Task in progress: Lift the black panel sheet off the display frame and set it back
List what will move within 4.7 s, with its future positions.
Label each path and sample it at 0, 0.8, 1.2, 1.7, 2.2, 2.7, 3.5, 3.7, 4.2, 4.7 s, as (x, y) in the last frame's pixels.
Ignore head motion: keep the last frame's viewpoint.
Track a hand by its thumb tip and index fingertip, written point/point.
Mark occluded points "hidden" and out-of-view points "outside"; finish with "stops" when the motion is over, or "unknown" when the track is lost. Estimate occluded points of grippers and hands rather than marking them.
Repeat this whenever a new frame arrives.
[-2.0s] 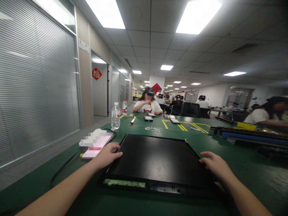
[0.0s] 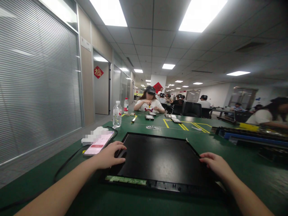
left hand: (124, 159)/(127, 149) (119, 175)/(131, 158) (119, 174)/(131, 161) (125, 158)/(129, 152) (121, 152)/(124, 149) (116, 153)/(124, 148) (117, 151)/(120, 148) (117, 151)/(120, 148) (118, 148)/(124, 145) (120, 147)/(122, 141)

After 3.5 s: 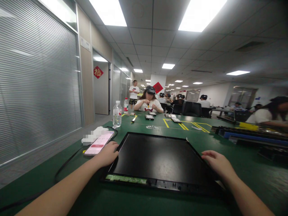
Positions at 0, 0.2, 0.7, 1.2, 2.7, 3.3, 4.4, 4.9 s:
black panel sheet: (160, 155) (160, 156) (159, 153) (159, 153) (159, 152) (159, 146) (168, 140) (197, 144)
left hand: (117, 151)/(120, 147) (117, 150)/(121, 148) (119, 147)/(124, 144) (120, 147)/(122, 140) (126, 146)/(126, 145) (125, 141)/(127, 137) (122, 136)/(121, 133) (124, 144)/(124, 141)
right hand: (204, 156)/(202, 155) (204, 160)/(200, 157) (202, 160)/(199, 158) (202, 160)/(199, 158) (202, 160)/(198, 158) (201, 156)/(199, 155) (212, 147)/(204, 144) unknown

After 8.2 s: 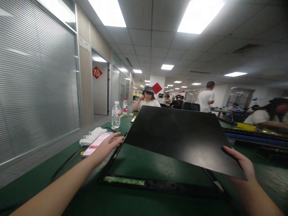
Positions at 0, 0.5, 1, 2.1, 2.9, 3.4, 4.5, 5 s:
black panel sheet: (179, 134) (168, 134) (164, 137) (162, 150) stops
left hand: (122, 137)/(122, 133) (122, 140)/(123, 133) (123, 141)/(123, 137) (127, 154)/(126, 142) (126, 155)/(126, 144) stops
right hand: (221, 149)/(221, 146) (209, 151)/(206, 140) (202, 152)/(199, 143) (199, 154)/(200, 154) (198, 154)/(198, 154) (198, 155)/(198, 155) (198, 158)/(195, 152) (198, 158)/(194, 151)

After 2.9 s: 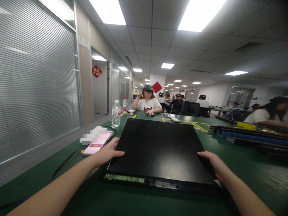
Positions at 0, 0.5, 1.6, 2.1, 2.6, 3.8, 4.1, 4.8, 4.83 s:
black panel sheet: (161, 149) (161, 149) (160, 150) (160, 150) (160, 150) (160, 150) (161, 150) (154, 145) (155, 146)
left hand: (125, 152)/(125, 142) (125, 153)/(126, 142) (125, 153)/(125, 143) (125, 153)/(126, 143) (126, 154)/(125, 143) (125, 153)/(125, 143) (125, 152)/(125, 142) (120, 143)/(121, 137) (120, 143)/(121, 137)
right hand: (197, 153)/(196, 152) (197, 153)/(197, 154) (196, 156)/(194, 150) (196, 156)/(193, 149) (196, 156)/(193, 149) (196, 156)/(193, 149) (197, 156)/(191, 148) (201, 150)/(198, 143) (201, 150)/(198, 143)

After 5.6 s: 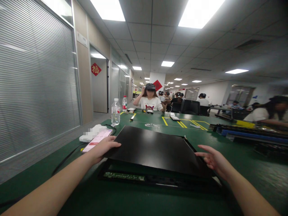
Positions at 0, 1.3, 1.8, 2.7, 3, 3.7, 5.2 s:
left hand: (122, 144)/(121, 141) (125, 146)/(126, 143) (126, 146)/(124, 139) (126, 147)/(126, 141) (126, 147)/(127, 142) (126, 147)/(126, 142) (123, 152)/(122, 148)
right hand: (201, 146)/(198, 146) (198, 151)/(197, 152) (198, 152)/(197, 153) stops

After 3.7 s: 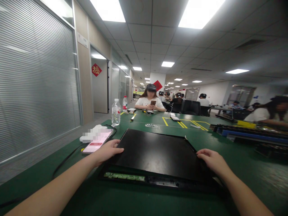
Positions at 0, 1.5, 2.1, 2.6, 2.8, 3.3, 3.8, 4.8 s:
left hand: (127, 148)/(127, 143) (124, 153)/(123, 149) (123, 154)/(123, 148) (122, 158)/(126, 146) (121, 158)/(125, 146) (119, 171)/(129, 151) (118, 172)/(130, 152) (121, 150)/(121, 147)

